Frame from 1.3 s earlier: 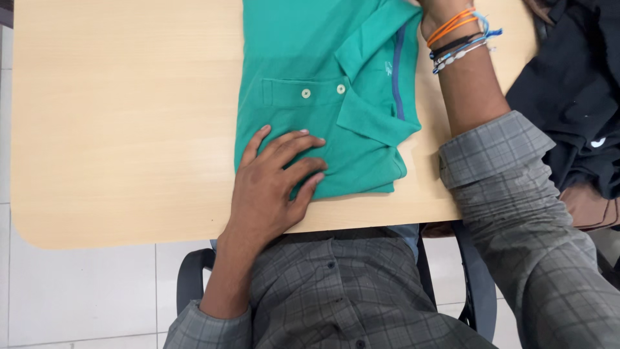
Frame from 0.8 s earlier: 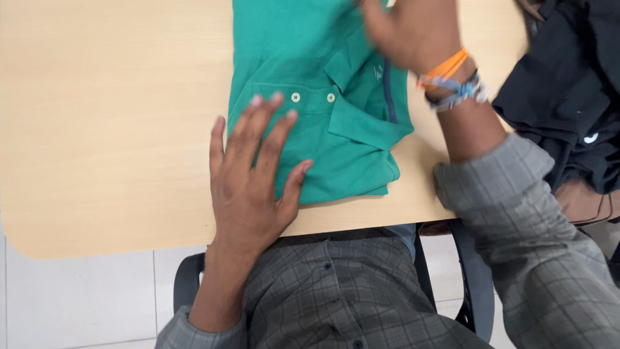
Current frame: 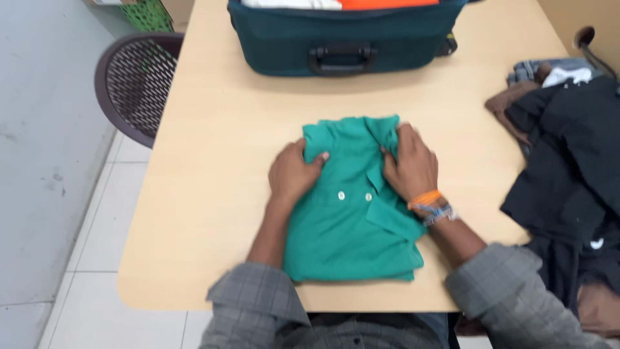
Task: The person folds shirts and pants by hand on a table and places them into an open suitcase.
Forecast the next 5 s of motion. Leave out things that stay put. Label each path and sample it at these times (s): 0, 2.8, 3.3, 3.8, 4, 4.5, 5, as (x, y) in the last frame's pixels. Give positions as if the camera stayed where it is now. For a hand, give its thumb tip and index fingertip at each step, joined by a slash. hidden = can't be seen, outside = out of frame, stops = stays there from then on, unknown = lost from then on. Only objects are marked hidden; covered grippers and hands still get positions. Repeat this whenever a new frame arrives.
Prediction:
green polo shirt: (351, 199) hidden outside outside stops
black T-shirt with white lettering: (572, 179) (572, 179) (572, 179) (572, 179) (572, 179) (535, 166) (398, 139)

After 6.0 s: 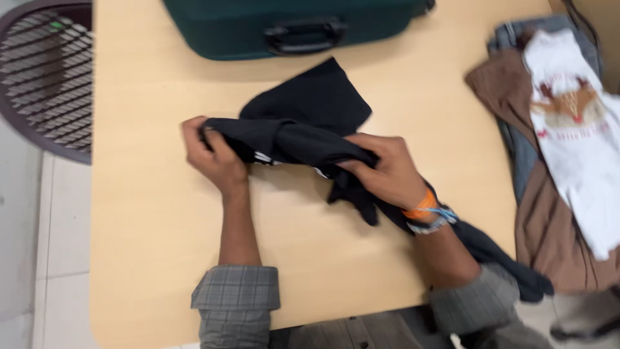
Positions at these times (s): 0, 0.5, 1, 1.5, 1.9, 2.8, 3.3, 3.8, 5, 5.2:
black T-shirt with white lettering: (320, 145) (307, 228) (306, 223) (298, 206) (310, 201) (309, 201) (302, 194) (302, 189) (293, 185) (299, 185)
left hand: (209, 128)/(209, 119) (218, 136)/(215, 123) (231, 151)/(226, 152) (250, 170)/(249, 142) (249, 169)/(231, 141) (231, 179)/(221, 162) (227, 163)/(195, 134) (197, 145)/(177, 127) (244, 343)/(243, 304) (243, 327)/(246, 313)
right hand: (343, 164)/(338, 146) (344, 133)/(337, 101) (368, 225)/(379, 186) (357, 168)/(367, 150) (381, 159)/(380, 134) (402, 167)/(412, 157) (389, 137)/(410, 99) (385, 121)/(393, 96) (352, 277)/(359, 262) (357, 271)/(360, 261)

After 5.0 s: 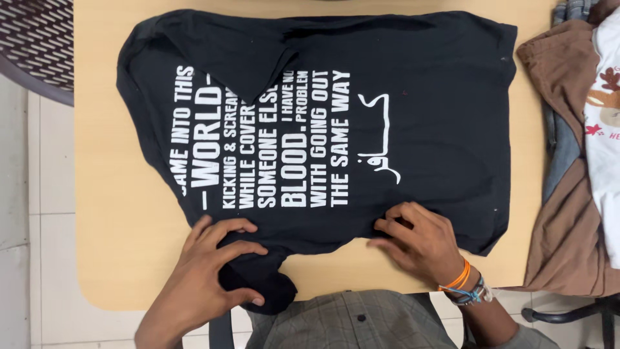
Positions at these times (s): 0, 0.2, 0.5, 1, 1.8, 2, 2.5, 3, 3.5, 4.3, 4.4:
left hand: (259, 290)/(259, 253) (258, 274)/(262, 262) (249, 223)/(249, 217) (247, 276)/(242, 214) (181, 226)/(173, 210) (201, 223)/(184, 196) (141, 196)/(150, 193) (121, 210)/(128, 209) (157, 210)/(111, 206) (192, 195)/(181, 194) (185, 195)/(177, 197)
right hand: (374, 241)/(384, 227) (382, 235)/(388, 227) (396, 222)/(404, 217) (415, 235)/(421, 225) (397, 228)/(409, 198) (327, 237)/(321, 188) (284, 187)/(307, 202) (284, 189)/(281, 163) (412, 253)/(416, 216) (460, 225)/(468, 220) (458, 228)/(470, 221)

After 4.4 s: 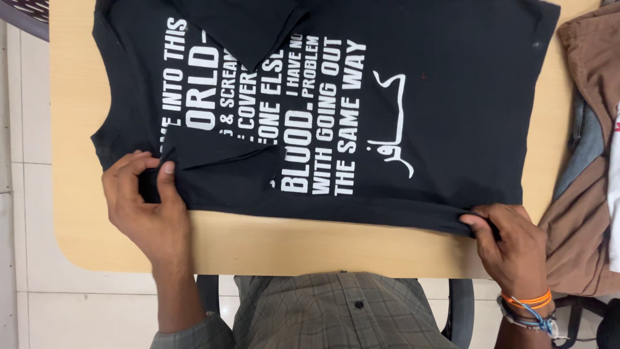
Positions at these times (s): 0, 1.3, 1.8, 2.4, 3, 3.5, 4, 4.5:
black T-shirt with white lettering: (325, 109) (324, 108) (311, 103) (312, 76) (315, 74) (321, 79) (315, 65) (315, 73)
left hand: (171, 166)/(161, 167) (237, 155)/(219, 132) (252, 146)/(204, 101) outside outside outside outside outside
right hand: (461, 219)/(474, 213) (406, 191)/(408, 164) (449, 156)/(489, 118) outside outside (516, 7)/outside outside (482, 18)/outside

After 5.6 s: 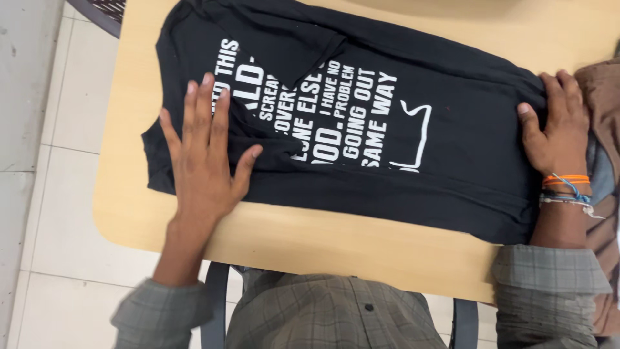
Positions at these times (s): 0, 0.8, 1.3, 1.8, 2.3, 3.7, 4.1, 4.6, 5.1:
black T-shirt with white lettering: (349, 121) (345, 123) (344, 127) (346, 133) (345, 118) (305, 122) (287, 116) (288, 115) (278, 121)
left hand: (257, 149)/(224, 99) (172, 173)/(163, 172) (173, 197)/(169, 180) (244, 65)/(245, 55) (259, 44)/(247, 5) (314, 119)/(320, 87) (326, 121)/(309, 79) (315, 175)/(296, 155) (316, 208)/(300, 200)
right hand: (522, 109)/(544, 82) (394, 197)/(411, 178) (402, 212)/(417, 214) (476, 172)/(496, 160) (486, 155)/(511, 138) (334, 200)/(333, 136) (403, 137)/(406, 105) (338, 92)/(339, 66) outside

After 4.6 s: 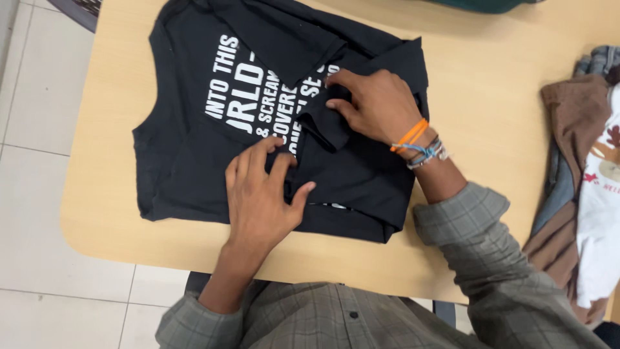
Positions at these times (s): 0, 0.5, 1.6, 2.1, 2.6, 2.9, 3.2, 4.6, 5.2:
black T-shirt with white lettering: (286, 121) (277, 128) (268, 129) (251, 138) (310, 110) (354, 95) (337, 110) (323, 115) (333, 110)
left hand: (311, 183)/(294, 162) (314, 216)/(298, 208) (183, 176)/(135, 158) (161, 167)/(129, 154) (326, 181)/(317, 145) (379, 189)/(398, 156) (359, 208)/(354, 161) (355, 192)/(352, 150) (324, 96)/(307, 49)
right hand: (334, 101)/(336, 75) outside outside unknown

